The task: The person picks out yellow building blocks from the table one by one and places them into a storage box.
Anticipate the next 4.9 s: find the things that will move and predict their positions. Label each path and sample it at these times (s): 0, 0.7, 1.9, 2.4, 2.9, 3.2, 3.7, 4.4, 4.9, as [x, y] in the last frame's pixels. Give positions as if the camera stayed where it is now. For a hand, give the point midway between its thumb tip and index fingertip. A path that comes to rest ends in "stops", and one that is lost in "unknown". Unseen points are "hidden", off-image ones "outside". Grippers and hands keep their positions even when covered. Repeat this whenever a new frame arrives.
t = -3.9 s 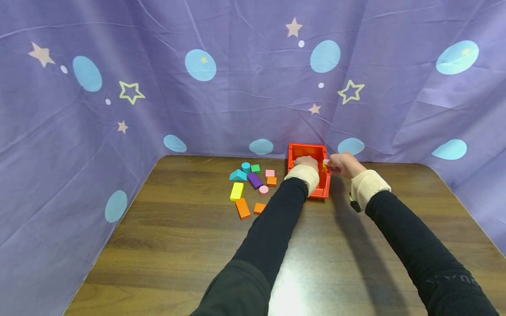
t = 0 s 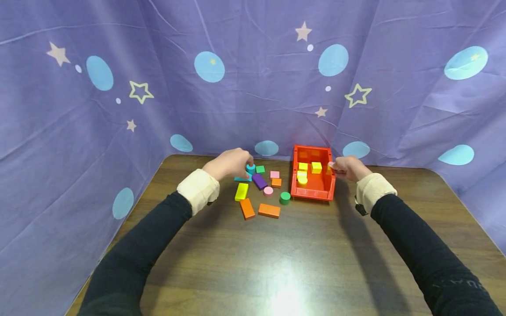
yellow rectangular block: [242, 191] [242, 191] [242, 191] [240, 195] [242, 193] [242, 193] [242, 193] [242, 187] [244, 181]
left hand: [245, 173] [234, 183] [239, 190] [238, 187] [238, 188] [238, 189] [237, 189] [234, 186] [235, 180]

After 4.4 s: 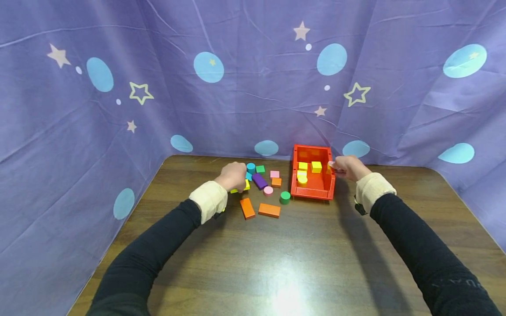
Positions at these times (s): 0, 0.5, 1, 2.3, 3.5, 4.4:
yellow rectangular block: [241, 187] [244, 180] [253, 172] [281, 162] [307, 157] [313, 161]
left hand: [234, 186] [235, 180] [242, 166] [272, 160] [300, 152] [307, 152]

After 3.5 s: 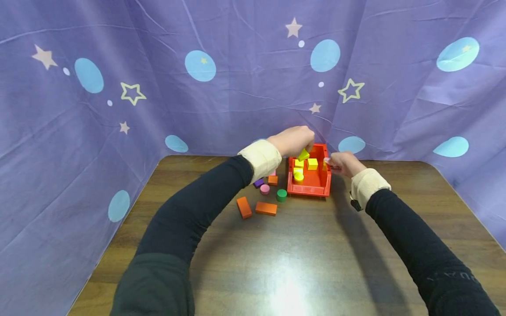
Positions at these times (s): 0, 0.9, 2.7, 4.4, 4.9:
yellow rectangular block: [302, 155] [308, 159] [317, 169] [316, 177] [316, 178]
left hand: [295, 150] [302, 150] [314, 162] [314, 168] [314, 169]

